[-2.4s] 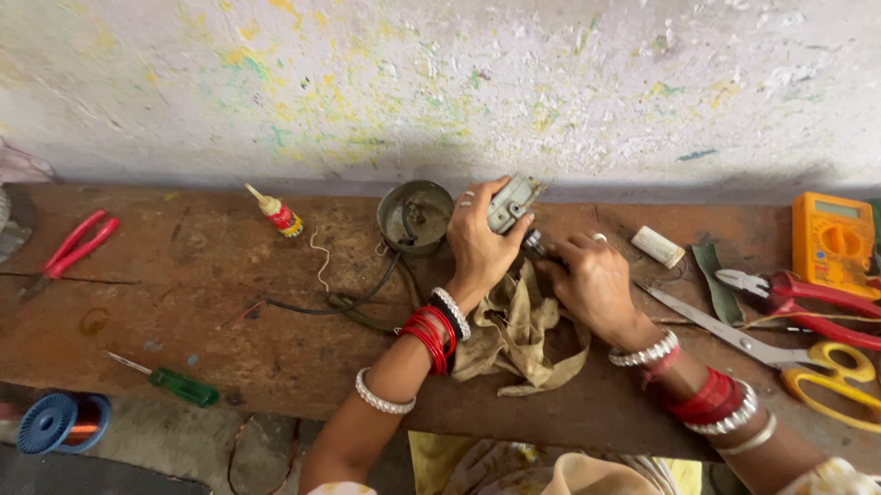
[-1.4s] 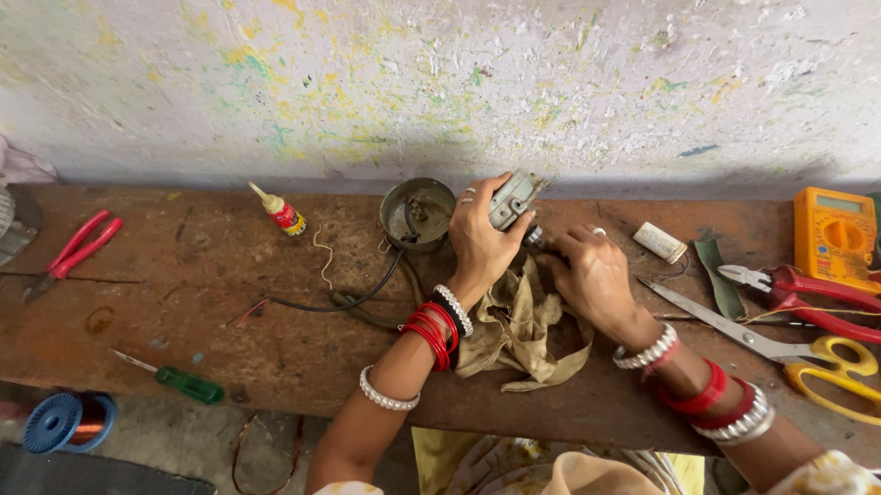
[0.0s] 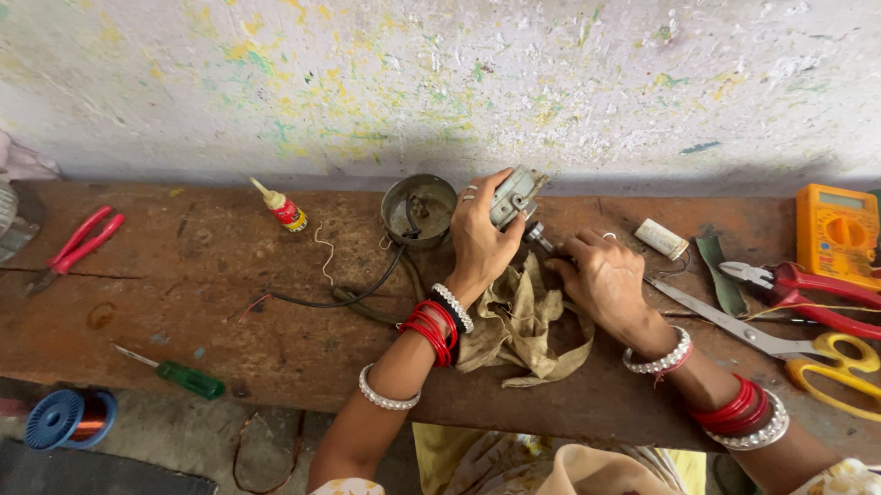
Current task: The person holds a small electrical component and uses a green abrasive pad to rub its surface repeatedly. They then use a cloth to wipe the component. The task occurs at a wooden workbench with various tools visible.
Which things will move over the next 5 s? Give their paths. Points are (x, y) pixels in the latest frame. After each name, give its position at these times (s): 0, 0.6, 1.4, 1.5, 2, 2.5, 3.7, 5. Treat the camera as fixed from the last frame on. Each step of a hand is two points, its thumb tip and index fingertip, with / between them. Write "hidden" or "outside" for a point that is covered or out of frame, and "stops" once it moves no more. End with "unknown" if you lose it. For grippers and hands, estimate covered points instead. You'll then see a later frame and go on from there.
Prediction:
green and brown abrasive pad: (562, 254) (540, 244) (557, 255) (540, 240) (541, 240) (546, 240) (568, 256) (547, 240)
right hand: (553, 263)/(564, 252) (541, 239)/(544, 229) (552, 265)/(563, 254) (541, 248)/(546, 233) (542, 246)/(550, 237) (539, 247)/(545, 232) (558, 267)/(567, 249) (540, 248)/(548, 233)

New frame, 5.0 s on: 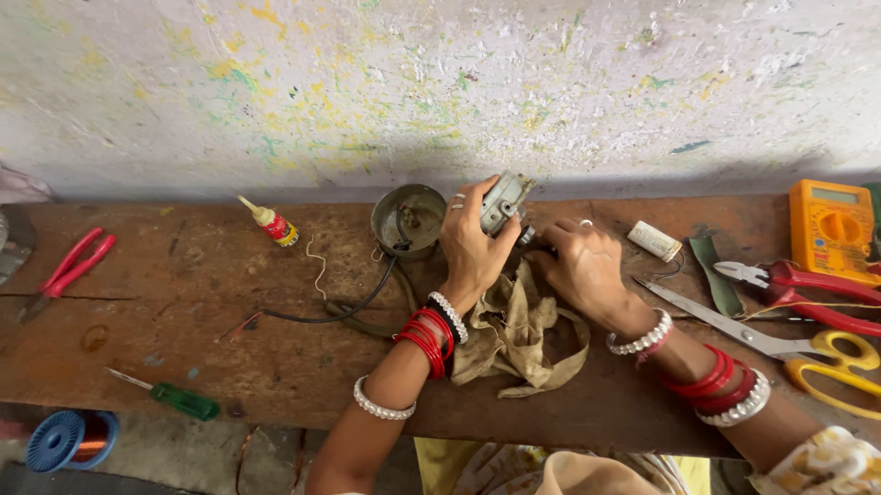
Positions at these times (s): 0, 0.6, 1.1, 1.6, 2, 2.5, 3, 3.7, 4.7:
green and brown abrasive pad: (538, 245) (553, 256) (550, 253) (552, 254) (539, 242) (534, 244) (532, 245) (554, 259) (537, 246)
right hand: (531, 253)/(539, 238) (545, 263)/(545, 242) (543, 263)/(549, 243) (544, 262)/(546, 239) (525, 246)/(533, 228) (527, 253)/(536, 238) (525, 255)/(531, 235) (545, 268)/(554, 251) (529, 249)/(533, 236)

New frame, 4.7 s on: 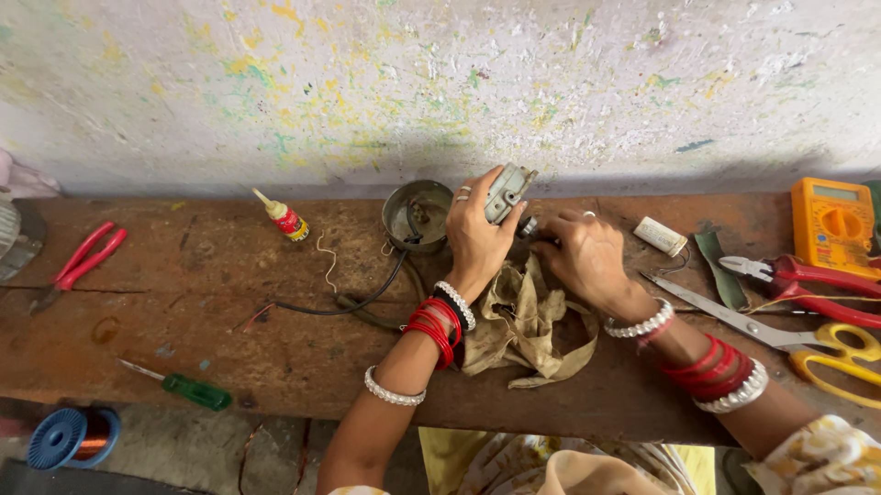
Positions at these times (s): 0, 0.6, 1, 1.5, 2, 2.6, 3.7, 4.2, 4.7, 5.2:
green and brown abrasive pad: (544, 238) (557, 250) (541, 235) (544, 235) (544, 233) (545, 236) (543, 235) stops
right hand: (535, 241)/(540, 228) (553, 262)/(550, 240) (531, 241)/(540, 226) (534, 242)/(541, 232) (532, 240)/(540, 230) (538, 240)/(541, 225) (540, 246)/(547, 231) (538, 240)/(541, 227) stops

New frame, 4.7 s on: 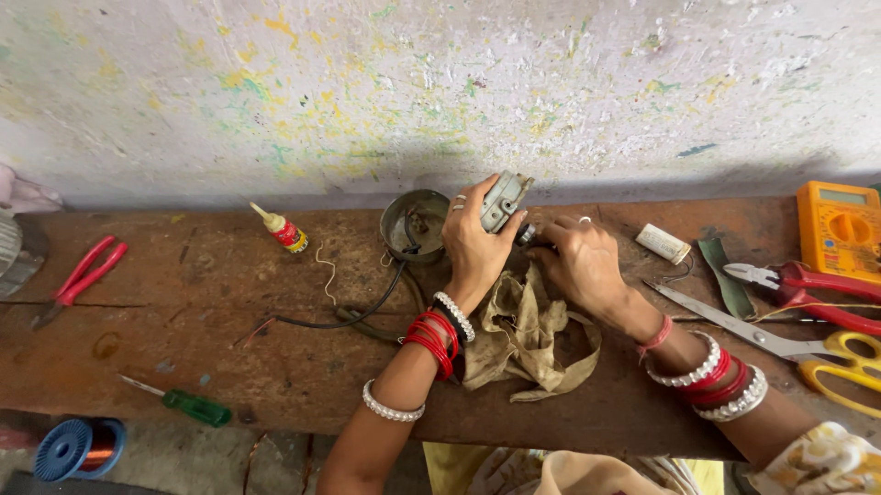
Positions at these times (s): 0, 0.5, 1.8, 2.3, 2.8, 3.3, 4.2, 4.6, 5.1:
green and brown abrasive pad: (540, 243) (540, 241) (569, 261) (564, 255) (561, 251) (559, 251) (590, 239) stops
beige cloth rag: (527, 334) (527, 334) (527, 334) (527, 334) (527, 334) (527, 334) (527, 334) (509, 348) (540, 305)
right hand: (534, 252)/(540, 237) (535, 249)/(541, 236) (561, 269)/(563, 255) (557, 263)/(562, 251) (553, 263)/(553, 240) (555, 262)/(556, 246) (600, 246)/(580, 227) (517, 338)/(511, 307) (593, 216)/(591, 215)

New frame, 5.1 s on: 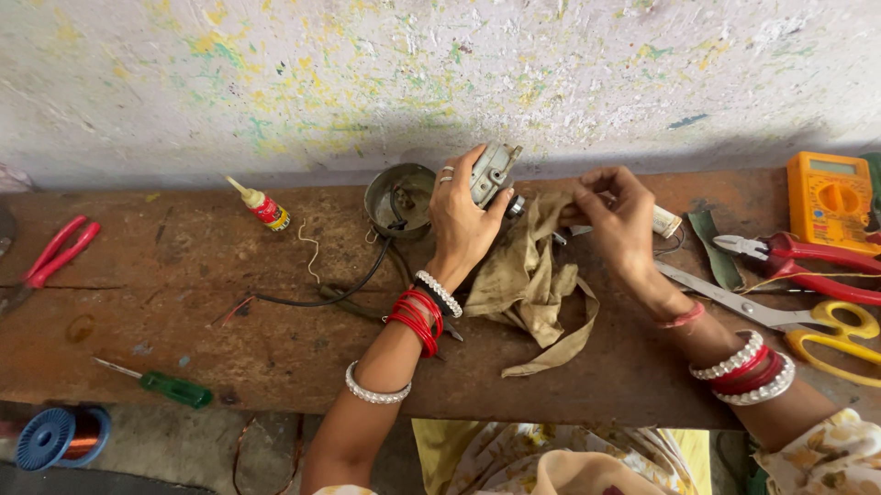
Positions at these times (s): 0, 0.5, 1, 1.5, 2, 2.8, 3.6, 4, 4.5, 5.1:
green and brown abrasive pad: (583, 216) (583, 216) (583, 216) (583, 216) (583, 216) (583, 216) (578, 214) (586, 194) (565, 204) (556, 212)
beige cloth rag: (530, 282) (524, 286) (531, 286) (528, 282) (525, 281) (523, 300) (541, 285) stops
left hand: (508, 191)/(482, 148) (506, 192)/(480, 150) (506, 190)/(480, 151) (504, 192)/(480, 150) (501, 192)/(480, 149) (504, 194)/(480, 151) (504, 193)/(486, 145) (508, 193)/(482, 144) (544, 203)/(527, 169) (571, 241)/(539, 198)
right hand: (583, 189)/(580, 188) (522, 215)/(531, 181) (553, 224)/(548, 225) (539, 219)/(544, 215) (530, 208)/(526, 211) (556, 252)/(554, 255) (607, 217)/(578, 199) (592, 197)/(591, 184) (599, 179)/(579, 178) (583, 193)/(567, 186)

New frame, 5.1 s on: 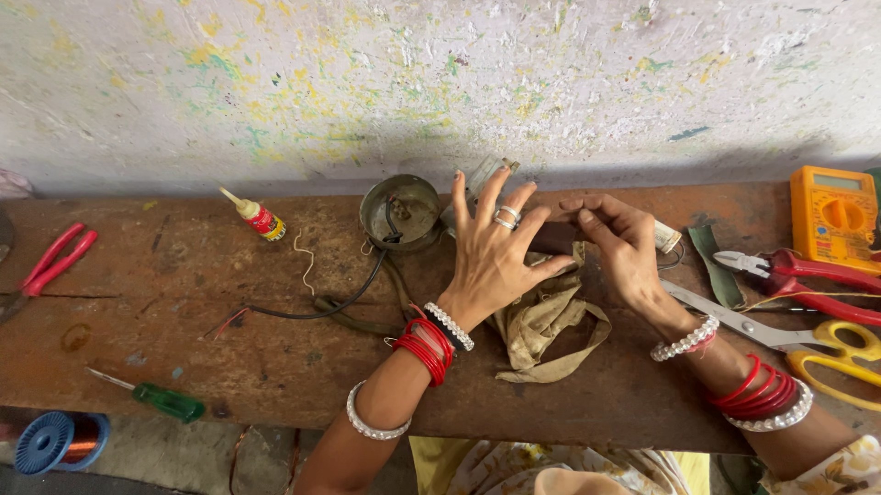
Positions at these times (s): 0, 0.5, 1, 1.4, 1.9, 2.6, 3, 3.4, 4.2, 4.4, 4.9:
green and brown abrasive pad: (556, 235) (558, 234) (509, 210) (517, 207) (558, 226) (552, 227) (561, 221) (547, 214) (573, 229) (554, 226) (534, 242)
beige cloth rag: (541, 313) (541, 313) (530, 330) (523, 348) (533, 337) stops
left hand: (571, 265)/(539, 220) (557, 236)/(537, 217) (518, 205)/(508, 197) (521, 209)/(512, 194) (560, 237)/(552, 215) (546, 225)/(546, 199) (540, 252)/(544, 222) (528, 234)/(527, 241) (524, 213)/(524, 196) (522, 210)/(508, 176) (513, 205)/(487, 160)
right hand: (584, 215)/(568, 208) (585, 213)/(573, 205) (528, 316)/(512, 281) (518, 327)/(521, 318) (568, 228)/(562, 213) (571, 228)/(566, 214) (590, 209)/(577, 203) (569, 214)/(565, 198) (580, 207)/(584, 197) (561, 217)/(560, 207) (527, 245)/(533, 213)

